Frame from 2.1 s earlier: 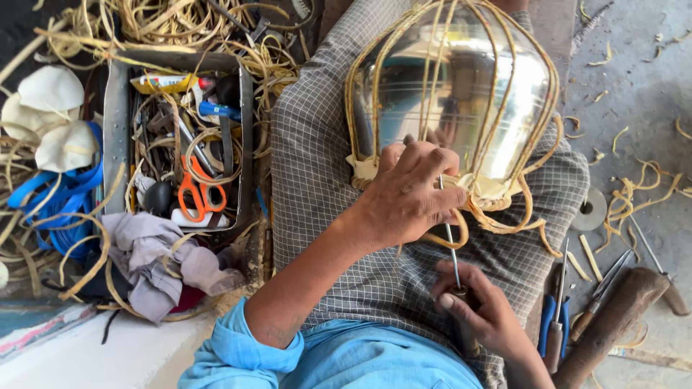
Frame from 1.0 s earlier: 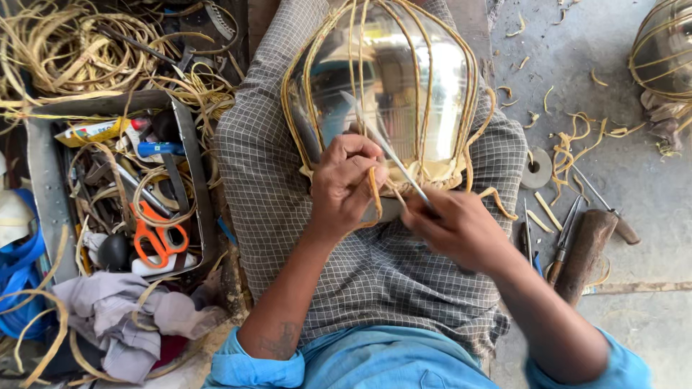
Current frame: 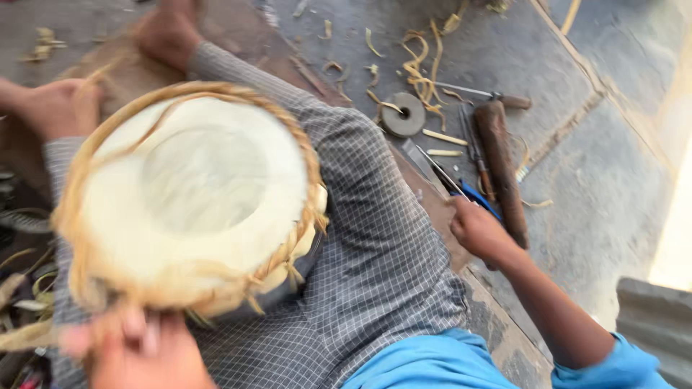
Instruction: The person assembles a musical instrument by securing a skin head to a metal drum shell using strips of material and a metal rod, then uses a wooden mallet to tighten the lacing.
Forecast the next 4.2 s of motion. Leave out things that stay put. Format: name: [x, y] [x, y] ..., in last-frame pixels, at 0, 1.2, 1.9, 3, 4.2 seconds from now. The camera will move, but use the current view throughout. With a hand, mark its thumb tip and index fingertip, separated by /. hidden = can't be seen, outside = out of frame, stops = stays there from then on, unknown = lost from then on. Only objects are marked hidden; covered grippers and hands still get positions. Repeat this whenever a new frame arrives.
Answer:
metal drum with laced skin head: [192, 200] [182, 251] [181, 243] [161, 254] [142, 266]
dark-bladed knife: [476, 151] [428, 167] [271, 351] [212, 271] [235, 342]
bunch of rawhide strip offcuts: [38, 337] outside outside outside outside
left hand: [108, 300]/[128, 306] [174, 370]/[143, 373] outside outside outside
right hand: [442, 218]/[437, 202] [429, 210]/[429, 197] [306, 377]/[290, 350] [234, 364]/[233, 351] [269, 382]/[260, 364]

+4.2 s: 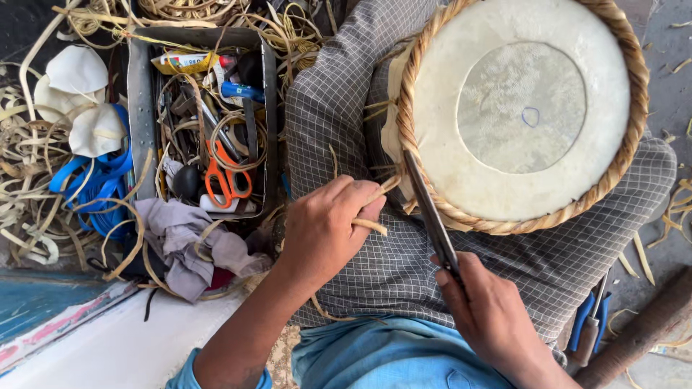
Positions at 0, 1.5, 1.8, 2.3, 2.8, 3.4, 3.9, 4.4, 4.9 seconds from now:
metal drum with laced skin head: [517, 113] [653, 127] [653, 127] [653, 127] [562, 135] [588, 105] [579, 90] [599, 80] [599, 77]
dark-bladed knife: [436, 225] [579, 282] [566, 285] [598, 262] hidden hidden hidden hidden hidden
bunch of rawhide strip offcuts: [362, 216] [340, 126] outside outside stops
left hand: [383, 203]/[372, 192] [681, 157]/[612, 85] outside [655, 339]/[662, 300] [451, 71]/[432, 33] [462, 120]/[438, 84] outside outside [626, 122]/[689, 56]
right hand: [441, 278]/[441, 259] [561, 290]/[568, 293] [549, 302]/[553, 305] [567, 290]/[587, 280] [636, 256]/outside outside outside outside outside

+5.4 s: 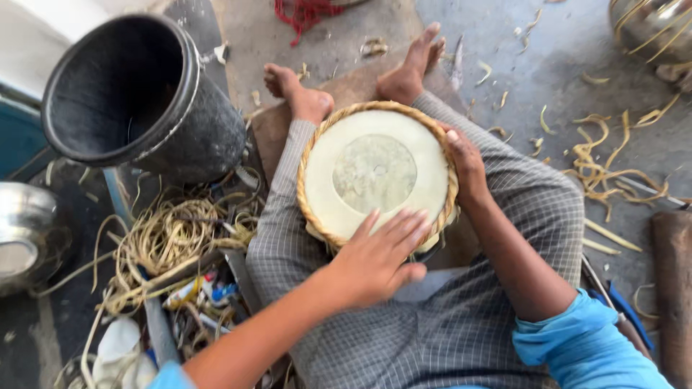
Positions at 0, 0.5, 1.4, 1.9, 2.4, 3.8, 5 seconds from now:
metal drum with laced skin head: [377, 180] [372, 187] [359, 142] hidden hidden hidden [349, 118]
left hand: [417, 278]/[418, 230] [339, 261]/[318, 203] [332, 186]/[302, 149] unknown

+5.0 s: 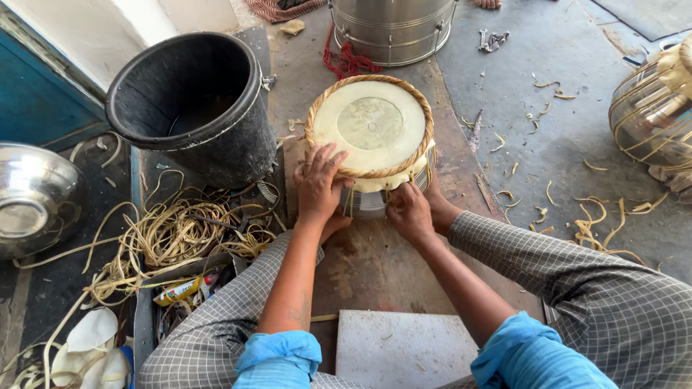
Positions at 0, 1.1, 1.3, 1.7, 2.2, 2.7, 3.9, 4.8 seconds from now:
metal drum with laced skin head: [370, 140] [342, 138] [340, 141] [336, 137] [347, 174] [351, 129] [344, 112] [347, 116]
thick wooden mallet stick: [645, 279] [645, 279] [645, 279] [645, 279] [645, 279] outside [347, 73] [406, 295]
left hand: [353, 180]/[344, 151] [348, 215]/[337, 215] [338, 211]/[332, 213] [325, 210]/[320, 206] [333, 229]/[325, 232] [365, 166]/[356, 176] [348, 173]/[356, 174] [343, 184]/[350, 187]
right hand: [392, 207]/[398, 200] [348, 186]/[344, 167] [348, 189]/[342, 168] [342, 188]/[333, 171] [422, 224]/[420, 208] outside/[668, 384] [386, 148]/[374, 112] [441, 316]/[420, 284]

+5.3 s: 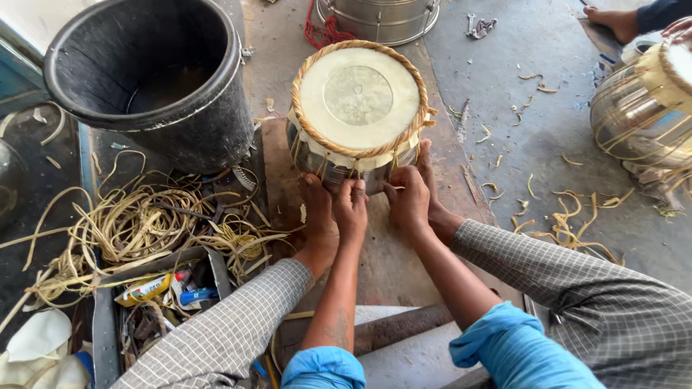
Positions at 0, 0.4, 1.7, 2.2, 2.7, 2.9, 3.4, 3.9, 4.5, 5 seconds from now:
metal drum with laced skin head: [358, 113] [361, 119] [351, 148] [357, 143] [357, 104] [354, 107] [357, 105] [356, 115] [359, 114] [362, 107]
thick wooden mallet stick: [416, 322] [416, 322] [416, 322] [432, 313] [624, 78] [584, 55] [549, 57] [344, 95] [442, 322] [420, 330]
left hand: [361, 179]/[362, 185] [365, 179]/[360, 186] [372, 198]/[374, 188] [361, 185]/[367, 193] [361, 175]/[370, 174] [361, 177]/[369, 177] [362, 182]/[368, 176] [364, 187]/[367, 184] [360, 189]/[362, 192] [371, 183]/[366, 188]
right hand: [387, 184]/[396, 173] [390, 186]/[400, 184] [378, 205]/[379, 200] [432, 325]/[415, 303] [603, 77]/[603, 64] [515, 84]/[535, 32] [487, 108]/[494, 89] [388, 186]/[393, 121] [452, 334]/[440, 314] [392, 174]/[405, 163]

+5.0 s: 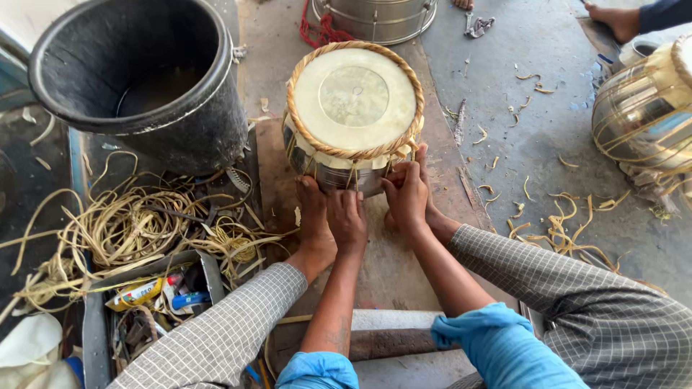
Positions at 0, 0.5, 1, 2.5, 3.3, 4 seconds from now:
metal drum with laced skin head: [353, 117] [358, 117] [359, 118] [343, 157] [350, 128] [350, 120]
thick wooden mallet stick: [405, 341] [405, 341] [405, 341] [400, 310] [427, 258] [372, 190]
left hand: [361, 193]/[356, 198] [362, 194]/[356, 200] [387, 207]/[385, 198] [337, 181]/[347, 186] [343, 195]/[358, 202] [345, 202]/[353, 209]
right hand: [383, 184]/[396, 173] [384, 210]/[385, 201] [392, 208]/[387, 196] [421, 330]/[402, 298] [437, 278]/[424, 254] [372, 221]/[376, 170]

